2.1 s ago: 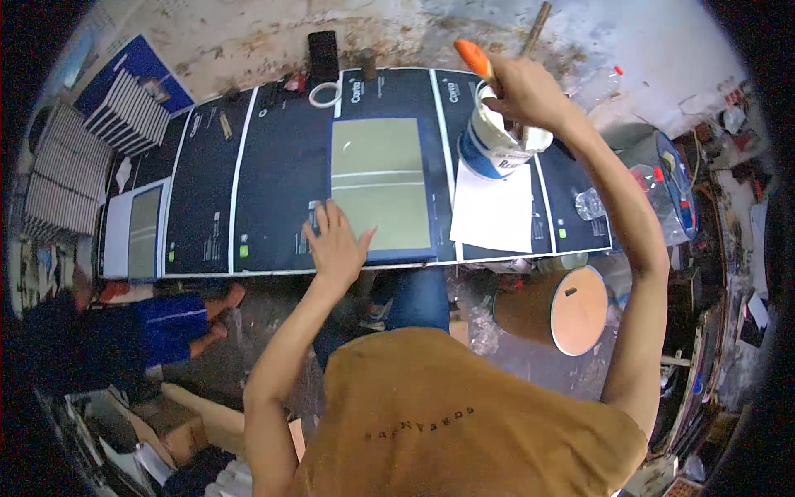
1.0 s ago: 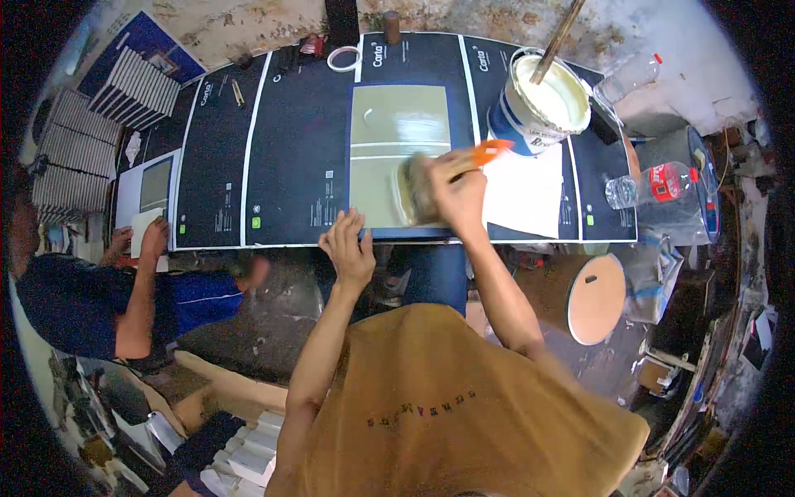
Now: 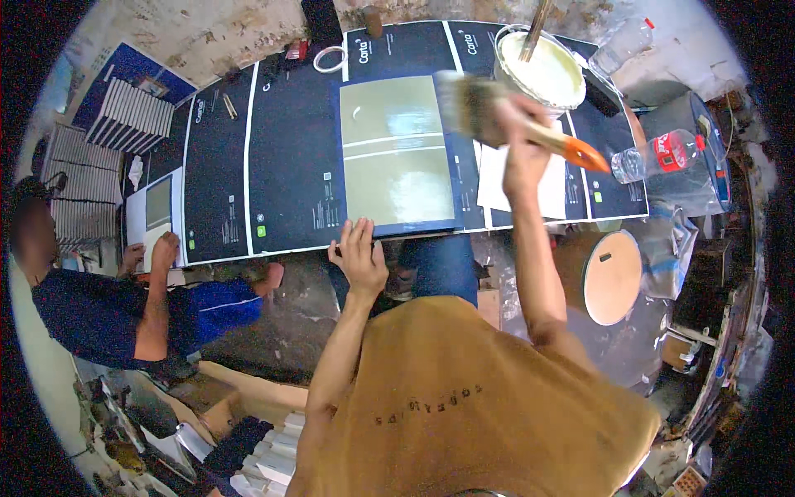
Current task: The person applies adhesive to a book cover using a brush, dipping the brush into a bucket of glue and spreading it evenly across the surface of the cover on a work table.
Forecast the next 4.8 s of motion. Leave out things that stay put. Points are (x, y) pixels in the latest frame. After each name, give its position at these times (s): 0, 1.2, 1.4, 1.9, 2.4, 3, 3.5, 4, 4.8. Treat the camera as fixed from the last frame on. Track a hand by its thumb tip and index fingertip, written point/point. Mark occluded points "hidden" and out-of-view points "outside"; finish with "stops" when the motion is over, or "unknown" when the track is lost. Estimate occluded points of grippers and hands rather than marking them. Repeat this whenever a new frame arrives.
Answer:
wide glue brush with orange-tipped handle: (515, 121) (424, 69) (442, 31) (358, 93) (353, 49) (394, 81) (411, 105) (448, 41) (316, 61)
left hand: (378, 242)/(368, 222) (386, 244)/(372, 226) (387, 242)/(374, 225) (388, 242)/(371, 227) (390, 240)/(374, 224) (381, 237)/(368, 221) (380, 237)/(364, 221) (381, 236)/(367, 221) (395, 245)/(378, 231)
right hand: (502, 109)/(512, 104) (415, 74)/(423, 67) (430, 44)/(443, 38) (357, 109)/(350, 101) (348, 68)/(349, 58) (389, 101)/(393, 95) (404, 124)/(409, 119) (435, 42)/(443, 40) (320, 77)/(319, 71)

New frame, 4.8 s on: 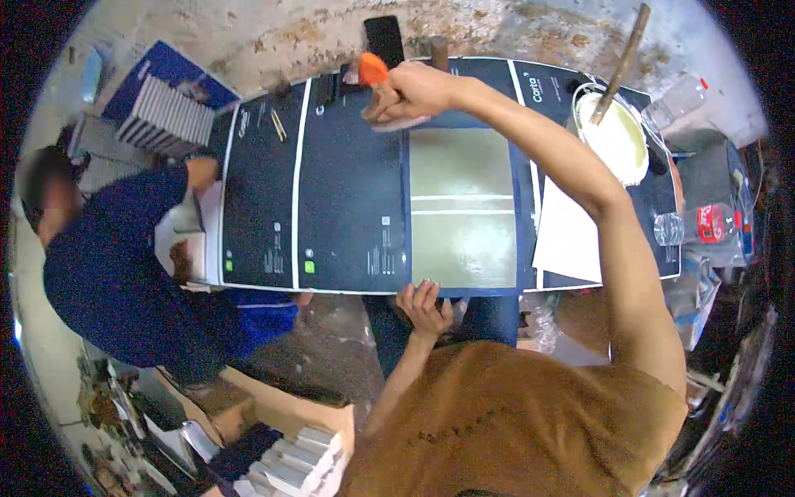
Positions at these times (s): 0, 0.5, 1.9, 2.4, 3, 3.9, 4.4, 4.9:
wide glue brush with orange-tipped handle: (388, 97) (419, 174) (647, 364) (587, 235) (423, 204) (416, 317) (435, 329) (431, 323)
left hand: (447, 297)/(434, 283) (446, 299)/(434, 283) (536, 163)/(530, 105) (491, 113)/(467, 119) (477, 121)/(455, 140) (473, 125)/(447, 126) (477, 129)/(445, 136) (467, 125)/(445, 126)
right hand: (391, 116)/(389, 108) (420, 191)/(426, 177) (636, 365)/(657, 354) (564, 243)/(563, 217) (439, 220)/(427, 196) (429, 317)/(412, 301) (442, 338)/(422, 318) (441, 328)/(432, 315)

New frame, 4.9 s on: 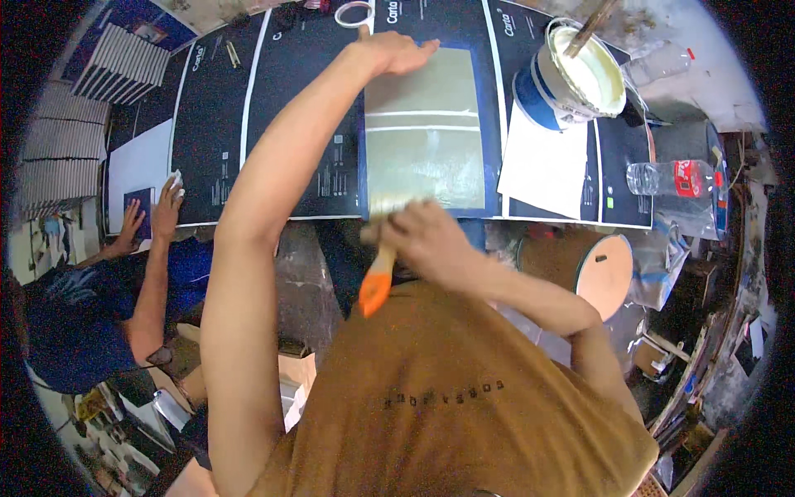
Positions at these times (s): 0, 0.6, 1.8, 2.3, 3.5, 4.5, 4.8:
wide glue brush with orange-tipped handle: (386, 242) (376, 214) (464, 264) (475, 271) (642, 222) (535, 79) (510, 37)
left hand: (431, 40)/(407, 44) (440, 46)/(405, 57) (433, 47)/(405, 49) (430, 49)/(395, 50) (402, 84)/(386, 63) (413, 199)/(377, 159) (415, 198)/(378, 161)
right hand: (399, 248)/(388, 232) (390, 217)/(366, 193) (473, 263)/(449, 253) (484, 268)/(464, 265) (622, 224)/(623, 210) (521, 75)/(526, 76) (495, 56)/(502, 49)

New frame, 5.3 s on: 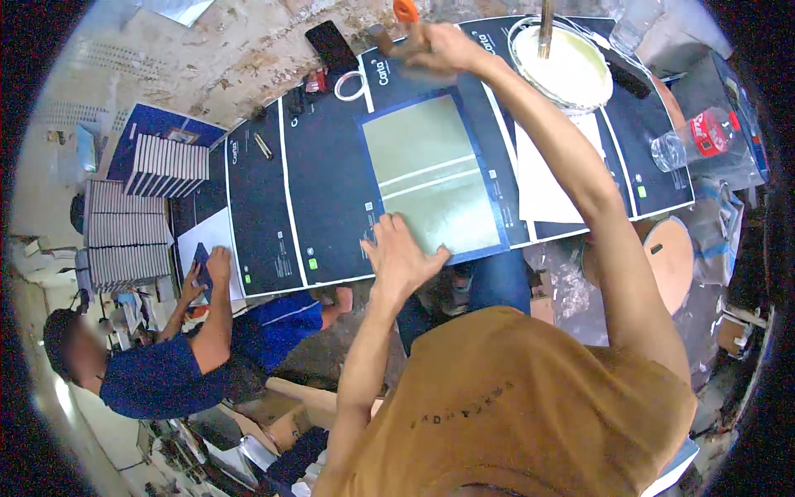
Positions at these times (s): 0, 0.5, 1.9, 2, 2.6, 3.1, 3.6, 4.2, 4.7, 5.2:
wide glue brush with orange-tipped handle: (415, 47) (353, 109) (435, 118) (398, 138) (458, 124) (568, 179) (633, 235) (418, 52) (359, 168) (311, 140)
left hand: (440, 248)/(397, 221) (443, 251)/(402, 224) (436, 247)/(395, 220) (436, 246)/(395, 219) (434, 247)/(393, 217) (431, 247)/(390, 218) (436, 246)/(398, 214) (511, 241)/(484, 228) (513, 244)/(502, 244) (453, 235)/(421, 214)
right hand: (410, 64)/(416, 51) (361, 125)/(356, 111) (425, 142)/(436, 126) (386, 152)/(399, 142) (438, 122)/(449, 133) (550, 172)/(551, 168) (629, 221)/(633, 214) (419, 70)/(411, 60) (372, 181)/(368, 173) (320, 160)/(310, 152)

